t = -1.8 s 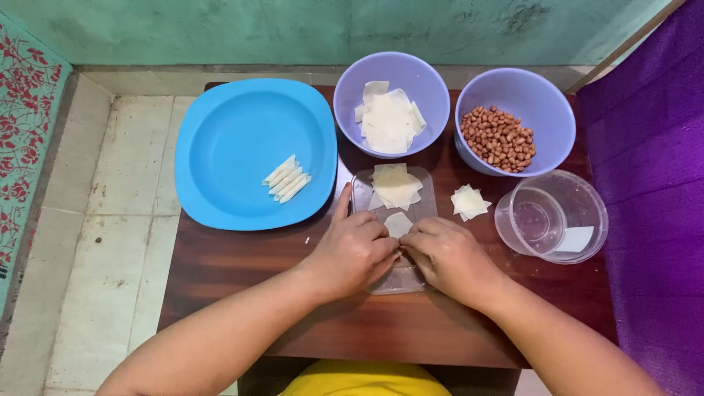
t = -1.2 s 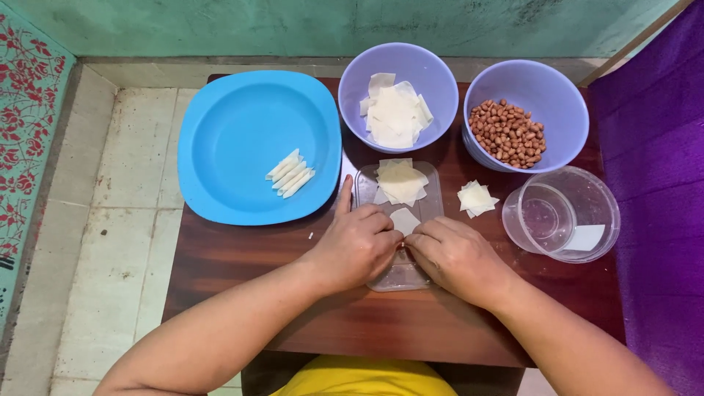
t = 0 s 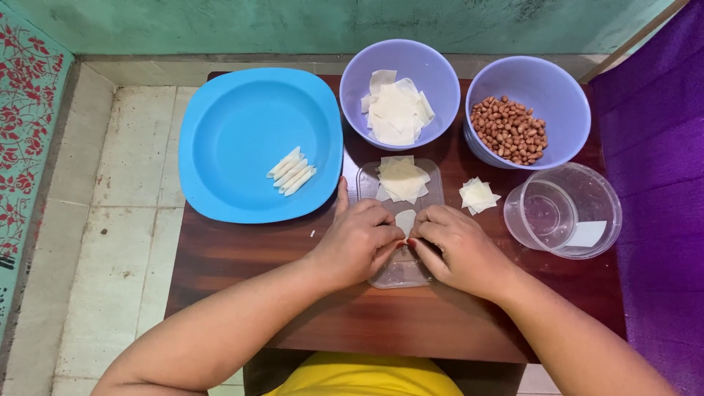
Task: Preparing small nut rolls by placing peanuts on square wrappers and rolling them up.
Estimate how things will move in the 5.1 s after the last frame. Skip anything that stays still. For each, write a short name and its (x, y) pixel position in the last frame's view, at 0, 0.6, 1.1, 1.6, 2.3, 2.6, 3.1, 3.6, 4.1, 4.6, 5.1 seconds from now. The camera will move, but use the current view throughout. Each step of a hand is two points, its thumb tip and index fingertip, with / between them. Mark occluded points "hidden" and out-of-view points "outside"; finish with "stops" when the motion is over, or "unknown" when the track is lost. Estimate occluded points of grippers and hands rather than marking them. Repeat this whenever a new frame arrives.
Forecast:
right hand: (413, 240)/(419, 242) (417, 248)/(415, 246) (413, 239)/(410, 239) (416, 241)/(410, 237) (415, 241)/(414, 238) (415, 239)/(414, 236) (414, 236)/(412, 233) stops

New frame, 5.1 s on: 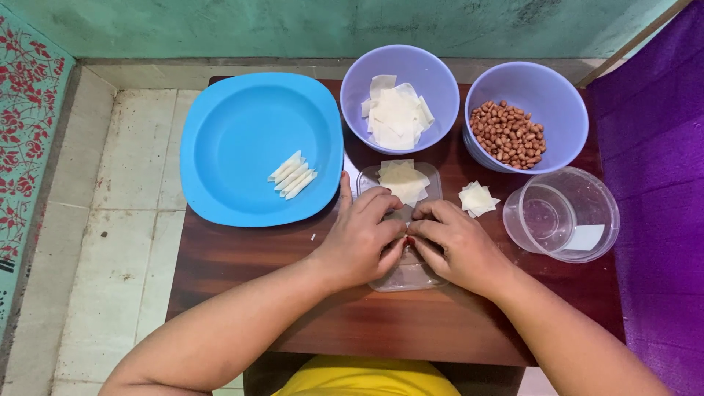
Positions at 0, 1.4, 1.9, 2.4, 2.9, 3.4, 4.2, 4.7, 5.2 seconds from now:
white square wrapper (nut roll): (407, 230) (403, 232) (401, 233) (405, 234) (405, 230) (409, 224) (422, 243) (425, 233) (410, 239)
left hand: (402, 238)/(401, 230) (399, 238)/(398, 227) (392, 240)/(389, 231) (401, 237)/(399, 229) (401, 234)/(398, 224) (402, 233)/(400, 227) (408, 254)/(410, 256) (409, 242)/(416, 238) (401, 249)/(407, 234)
right hand: (413, 237)/(410, 233) (412, 234)/(409, 229) (413, 236)/(408, 231) (413, 236)/(407, 230) (412, 233)/(407, 226) (411, 244)/(411, 206) (410, 252)/(408, 243) (414, 240)/(413, 232) (409, 247)/(406, 235)

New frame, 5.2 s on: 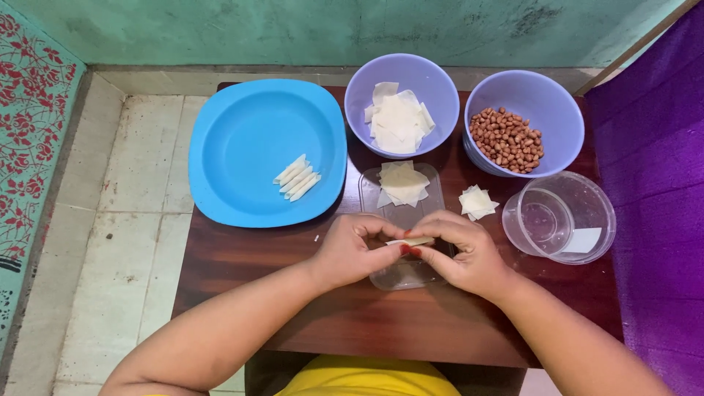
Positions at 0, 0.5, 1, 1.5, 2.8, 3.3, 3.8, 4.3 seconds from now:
white square wrapper (nut roll): (410, 241) (414, 242) (416, 238) (399, 239) (305, 187) (286, 158) (288, 159) (292, 162)
left hand: (402, 250)/(407, 236) (400, 245)/(402, 231) (405, 246)/(412, 239) (398, 249)/(404, 233) (335, 181)/(341, 178) (278, 166)/(278, 162) (278, 168)/(281, 168) (277, 166)/(284, 166)
right hand: (409, 248)/(407, 236) (409, 247)/(408, 241) (415, 247)/(410, 240) (412, 246)/(405, 243) (424, 236)/(418, 214) (415, 243)/(410, 226) (411, 239)/(407, 230) (410, 241)/(407, 236)

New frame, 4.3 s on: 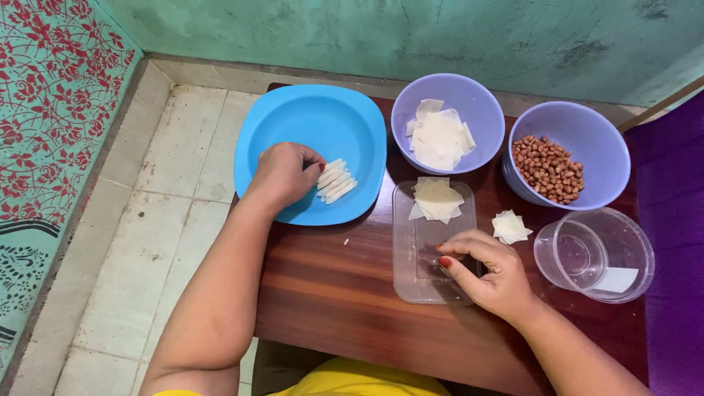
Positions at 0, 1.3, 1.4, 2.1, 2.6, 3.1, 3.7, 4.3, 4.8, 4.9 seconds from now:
white square wrapper: hidden hidden hidden hidden (437, 189) (443, 257) (436, 262) (438, 256) stops
left hand: (317, 167)/(322, 167) (390, 189)/(393, 188) (405, 194)/(408, 192) (415, 193)/(411, 197) (422, 190)/(426, 189) (420, 249)/(428, 249) (420, 253)/(424, 249) (425, 285)/(422, 259) (413, 288)/(418, 249) (415, 282)/(422, 248)
right hand: (441, 256)/(439, 251) (437, 259)/(432, 256) (440, 255)/(435, 247) (436, 260)/(435, 237) (436, 261)/(436, 238) (463, 249)/(449, 227) (456, 254)/(444, 246) (563, 256)/(544, 234) (542, 160)/(543, 156) (539, 157)/(542, 153)

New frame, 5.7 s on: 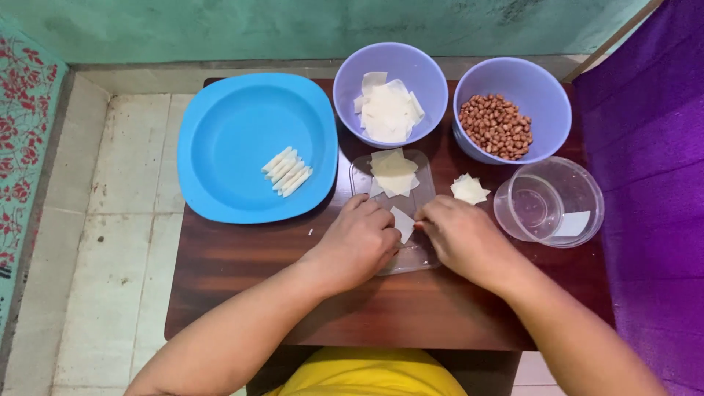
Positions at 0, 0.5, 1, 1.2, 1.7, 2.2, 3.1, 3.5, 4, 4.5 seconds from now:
right hand: (422, 226)/(419, 223) (408, 228)/(412, 232) (412, 231)/(414, 238) (413, 234)/(414, 238) (418, 238)/(417, 242) (409, 239)/(416, 241) (416, 238)/(416, 242) (418, 239)/(418, 236) stops

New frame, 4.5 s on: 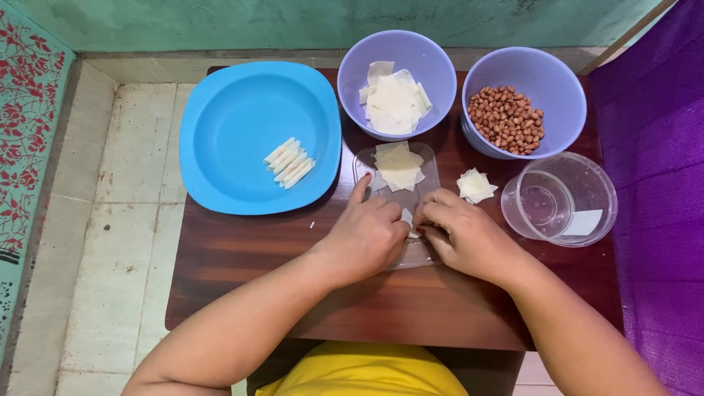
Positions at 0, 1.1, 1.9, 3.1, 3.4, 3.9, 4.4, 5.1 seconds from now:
right hand: (423, 230)/(424, 229) (417, 241)/(414, 240) (408, 236)/(419, 235) (413, 234)/(419, 234) (414, 232)/(419, 234) (416, 239)/(425, 232) (414, 233)/(428, 235) (416, 229)/(422, 229)

